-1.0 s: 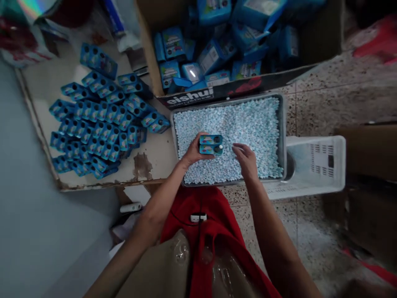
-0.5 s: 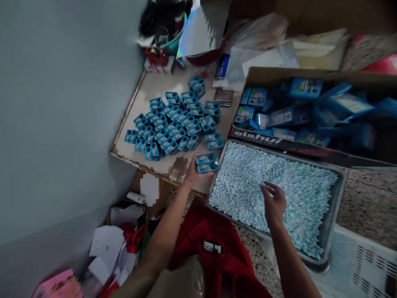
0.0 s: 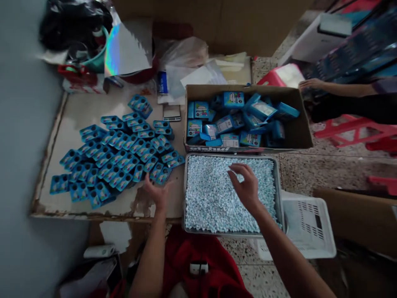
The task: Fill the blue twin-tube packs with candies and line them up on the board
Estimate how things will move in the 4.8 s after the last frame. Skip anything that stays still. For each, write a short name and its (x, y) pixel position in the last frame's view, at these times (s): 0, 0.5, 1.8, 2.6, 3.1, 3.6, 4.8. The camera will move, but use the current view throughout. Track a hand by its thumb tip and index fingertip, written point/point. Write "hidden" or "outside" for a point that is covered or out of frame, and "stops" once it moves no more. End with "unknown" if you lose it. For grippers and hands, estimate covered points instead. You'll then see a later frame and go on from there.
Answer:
blue twin-tube pack: hidden (207, 111) (261, 165) (247, 183) (251, 184) (263, 193) (216, 193)
blue twin-tube pack: (234, 99) (231, 98) (267, 179) (288, 188) (277, 189) (267, 193) (220, 185)
left hand: (169, 178)/(148, 175) (202, 117)/(206, 106) (267, 163)/(260, 151) (258, 169)/(246, 175) (260, 176)/(247, 175) (271, 197)/(257, 175) (226, 208)/(215, 181)
right hand: (230, 172)/(229, 171) (232, 109)/(235, 94) (263, 171)/(264, 176) (284, 194)/(282, 192) (280, 186)/(275, 187) (265, 192)/(270, 201) (264, 176)/(260, 177)

